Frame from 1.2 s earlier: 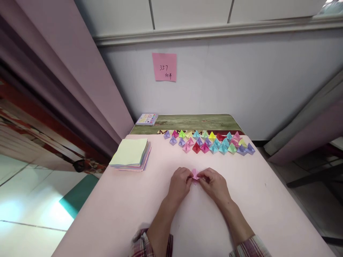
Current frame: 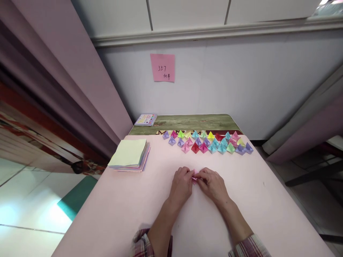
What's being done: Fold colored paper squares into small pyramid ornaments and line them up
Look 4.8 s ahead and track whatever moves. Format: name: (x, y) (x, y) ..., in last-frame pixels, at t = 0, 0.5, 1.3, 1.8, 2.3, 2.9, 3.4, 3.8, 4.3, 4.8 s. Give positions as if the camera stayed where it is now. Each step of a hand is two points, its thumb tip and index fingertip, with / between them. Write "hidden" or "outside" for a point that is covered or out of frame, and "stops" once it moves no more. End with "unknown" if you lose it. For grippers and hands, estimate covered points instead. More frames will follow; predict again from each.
pink folded paper ornament: (195, 176) (193, 177) (194, 178) (193, 177) (193, 176) (191, 171) (191, 173) (191, 168) stops
left hand: (191, 177)/(197, 176) (190, 177)/(193, 178) (189, 173)/(192, 176) (188, 176)/(190, 176) (188, 176)/(190, 174) (191, 169)/(190, 172) (190, 168)/(189, 171) (189, 168)/(189, 169) (188, 166)/(185, 165) (191, 169)/(189, 166)
right hand: (199, 179)/(192, 177) (199, 178)/(194, 178) (198, 173)/(199, 172) (197, 175)/(198, 173) (197, 175)/(199, 177) (192, 169)/(192, 169) (193, 168)/(194, 173) (194, 166)/(194, 168) stops

